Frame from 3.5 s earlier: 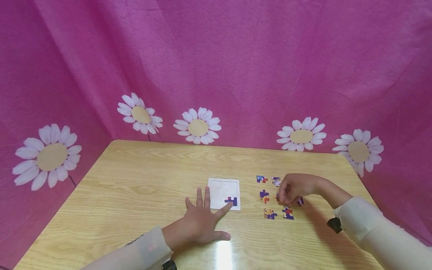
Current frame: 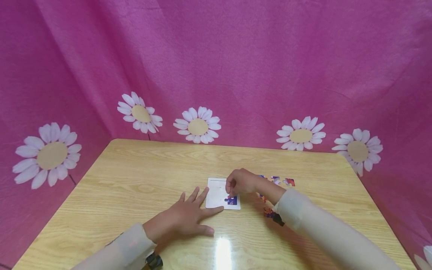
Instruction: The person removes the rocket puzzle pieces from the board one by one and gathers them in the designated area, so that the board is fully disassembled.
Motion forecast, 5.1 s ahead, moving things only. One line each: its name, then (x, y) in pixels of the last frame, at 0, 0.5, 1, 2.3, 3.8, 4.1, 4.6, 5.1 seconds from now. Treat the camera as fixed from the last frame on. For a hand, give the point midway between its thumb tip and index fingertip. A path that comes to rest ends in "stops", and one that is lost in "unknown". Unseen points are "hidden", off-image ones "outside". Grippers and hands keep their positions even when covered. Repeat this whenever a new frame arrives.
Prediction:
purple corner puzzle piece: (232, 200) (232, 202) (232, 202) (231, 200) (287, 208) (300, 212) stops
right hand: (233, 192) (232, 194) (232, 195) (234, 195) (289, 201) (300, 205) (306, 208) (305, 207)

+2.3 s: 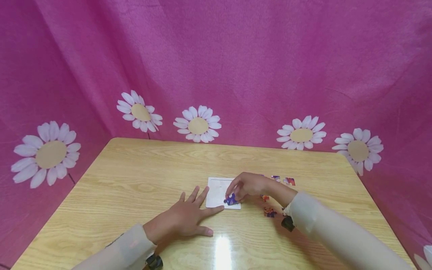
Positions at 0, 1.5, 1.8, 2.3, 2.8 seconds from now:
purple corner puzzle piece: (232, 200) (287, 207) (300, 212) stops
right hand: (234, 195) (289, 201) (301, 205) (306, 207) (305, 207)

